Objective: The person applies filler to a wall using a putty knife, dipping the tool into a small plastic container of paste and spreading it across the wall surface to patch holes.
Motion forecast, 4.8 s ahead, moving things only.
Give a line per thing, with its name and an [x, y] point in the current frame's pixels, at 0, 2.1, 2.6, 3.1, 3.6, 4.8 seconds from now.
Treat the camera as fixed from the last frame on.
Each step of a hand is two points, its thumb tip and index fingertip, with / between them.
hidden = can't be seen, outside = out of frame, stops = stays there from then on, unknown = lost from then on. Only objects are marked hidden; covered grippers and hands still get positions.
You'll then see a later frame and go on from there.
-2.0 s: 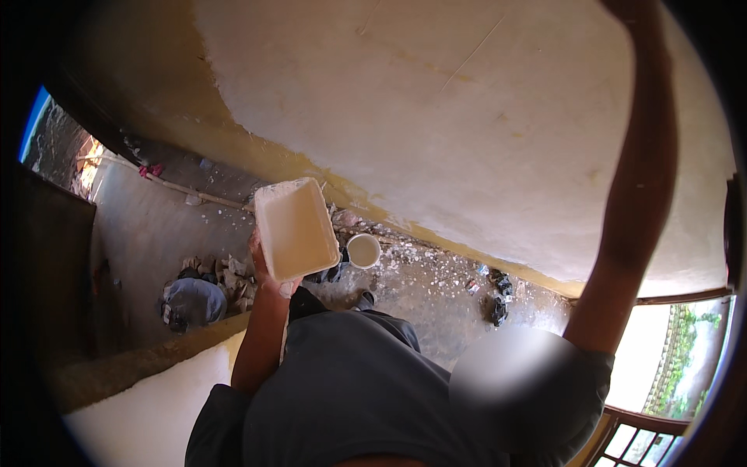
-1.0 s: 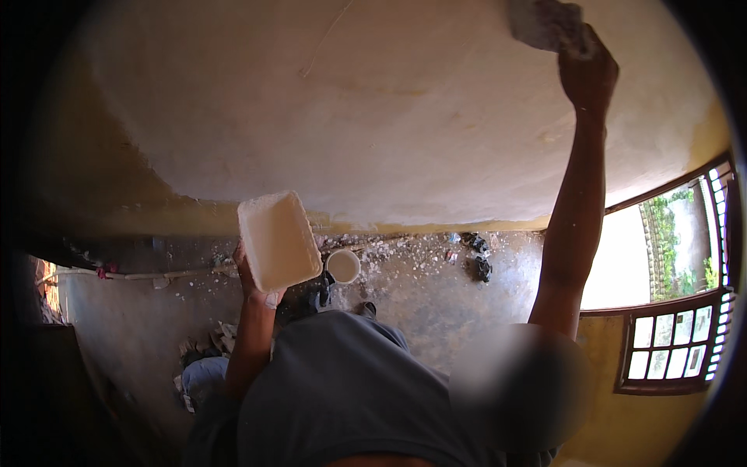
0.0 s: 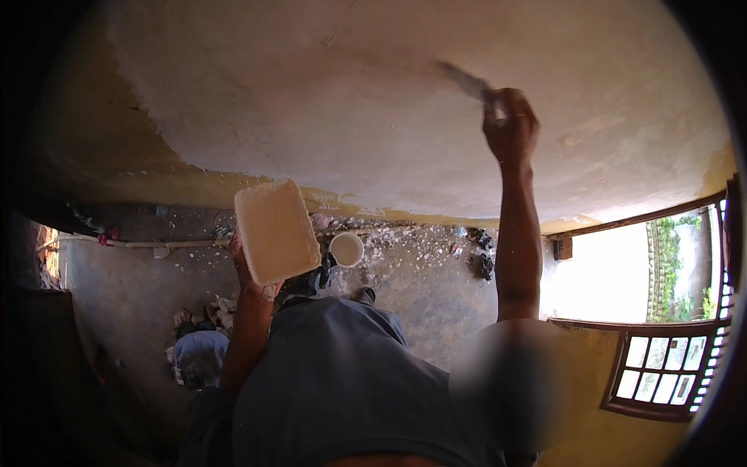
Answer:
wide putty knife: [470, 83] [451, 120] [387, 164] [449, 105] [353, 122] hidden
right hand: [492, 97]/[498, 95] [456, 137]/[457, 130] [405, 171]/[402, 166] [472, 115]/[475, 109] [374, 130]/[370, 125] unknown

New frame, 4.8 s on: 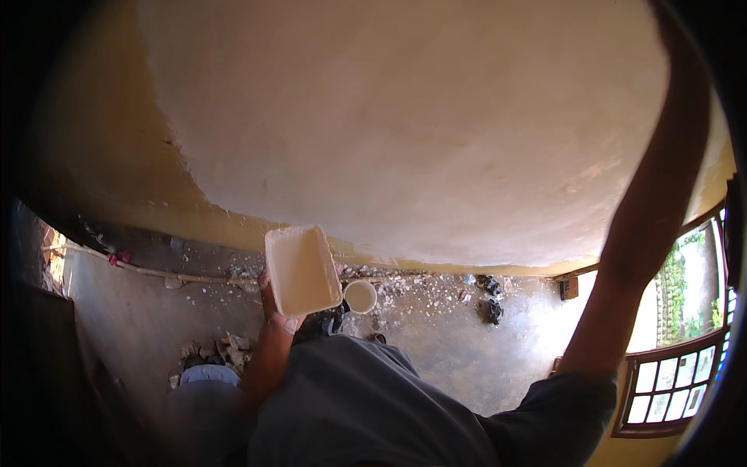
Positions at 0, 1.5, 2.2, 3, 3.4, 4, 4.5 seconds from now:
white rectangular plastic tub: [302, 271] [301, 275] [306, 275] [318, 271] [328, 268] [336, 270] [332, 266]
wide putty knife: hidden [472, 43] [433, 122] [427, 124] [425, 142] [346, 267] [358, 260]
left hand: [272, 264]/[294, 249] [272, 263]/[295, 248] [281, 261]/[307, 246] [295, 253]/[322, 240] [303, 253]/[330, 238] [303, 251]/[343, 242] [296, 249]/[330, 236]
right hand: outside [494, 59]/[491, 35] [455, 135]/[445, 118] [448, 137]/[432, 121] [456, 151]/[452, 133] [368, 271]/[349, 268] [380, 275]/[368, 256]

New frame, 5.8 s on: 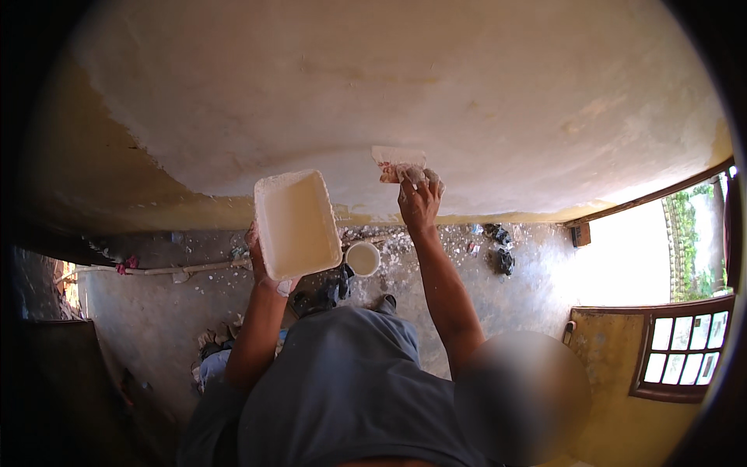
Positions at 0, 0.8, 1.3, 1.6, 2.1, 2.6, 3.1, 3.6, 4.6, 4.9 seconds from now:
white rectangular plastic tub: [298, 224] [292, 233] [294, 233] [292, 236] [290, 240] [291, 239] [287, 243] [299, 238] stops
wide putty knife: [400, 165] [451, 57] [579, 28] [394, 140] [397, 87] [586, 6] [416, 124] [435, 112] [480, 86] [574, 10]
left hand: [258, 216]/[286, 196] [255, 230]/[280, 209] [260, 224]/[284, 204] [257, 231]/[282, 212] [251, 239]/[273, 221] [260, 230]/[284, 209] [253, 241]/[275, 221] [269, 227]/[292, 208] [264, 237]/[288, 217] [267, 230]/[291, 209]
right hand: [406, 182]/[401, 170] [475, 54]/[479, 41] [565, 26]/[597, 20] [408, 144]/[407, 138] [423, 86]/[418, 76] [544, 16]/[547, 4] [440, 127]/[434, 120] unknown

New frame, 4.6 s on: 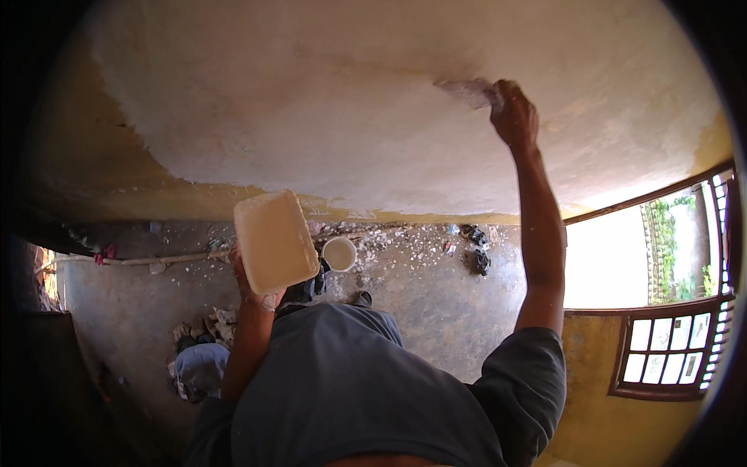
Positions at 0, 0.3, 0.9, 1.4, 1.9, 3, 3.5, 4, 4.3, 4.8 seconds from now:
white rectangular plastic tub: [275, 242] [277, 240] [268, 244] [269, 239] [260, 243] [273, 238] [273, 235] [277, 234] stops
wide putty knife: [469, 92] [577, 26] [339, 128] outside [303, 136] [423, 96] [321, 76] [466, 71] [431, 39] [339, 8]
left hand: [240, 238]/[265, 218] [244, 232]/[269, 210] [231, 241]/[255, 223] [236, 230]/[262, 205] [223, 242]/[243, 226] [234, 236]/[263, 210] [234, 232]/[261, 211] stops
right hand: [492, 91]/[497, 85] [584, 44]/[582, 30] [359, 131]/[358, 127] outside [313, 148]/[321, 141] [431, 107]/[443, 108] [340, 89]/[356, 86] [476, 87]/[481, 81] [448, 47]/[459, 48] [371, 21]/[389, 8]

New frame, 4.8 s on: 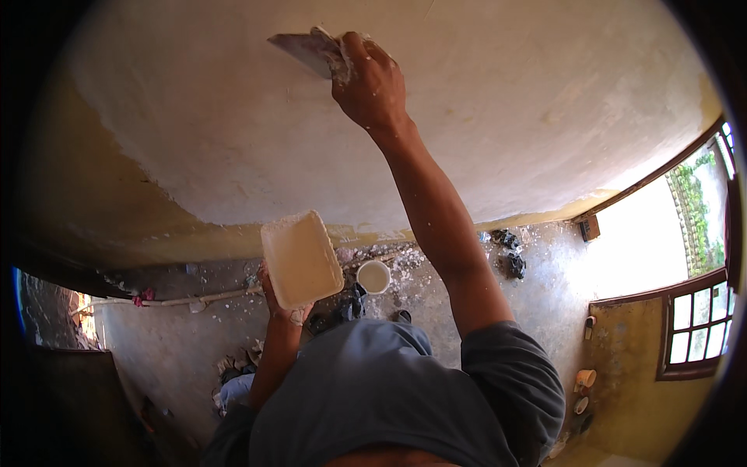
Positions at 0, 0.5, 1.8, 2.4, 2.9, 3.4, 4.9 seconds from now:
white rectangular plastic tub: [301, 259] [301, 261] [308, 263] [298, 267] [298, 264] [298, 270] [276, 268]
wide putty knife: [313, 53] [499, 36] [489, 91] [308, 169] [513, 164] [329, 175] hidden
left hand: [265, 262]/[286, 242] [267, 261]/[288, 242] [275, 258]/[299, 238] [260, 268]/[283, 248] [264, 262]/[287, 240] [259, 273]/[282, 252] [247, 270]/[263, 250]
right hand: [344, 58]/[356, 41] [503, 47]/[507, 39] [502, 107]/[509, 110] [326, 178]/[327, 172] [511, 171]/[511, 177] [344, 181]/[347, 179] unknown

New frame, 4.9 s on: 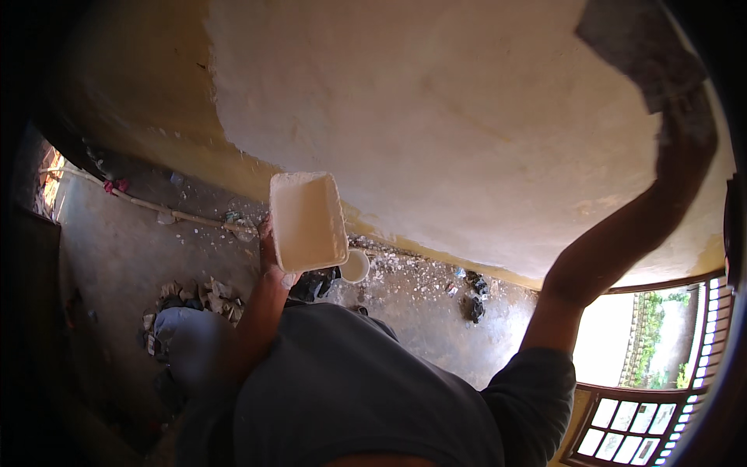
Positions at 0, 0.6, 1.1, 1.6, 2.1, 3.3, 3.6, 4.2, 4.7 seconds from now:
white rectangular plastic tub: [308, 222] [324, 227] [331, 228] [319, 216] [267, 207] [267, 229] stops
wide putty knife: hidden [338, 228] [342, 223] [356, 217] [361, 181] [341, 148] [336, 140] [348, 125] [469, 30]
left hand: [277, 211]/[303, 198] [289, 205]/[323, 197] [298, 207]/[329, 200] [280, 201]/[313, 188] [225, 206]/[251, 187] [229, 225]/[253, 210] [227, 229]/[252, 214] [228, 235]/[252, 216] [233, 231]/[258, 214]

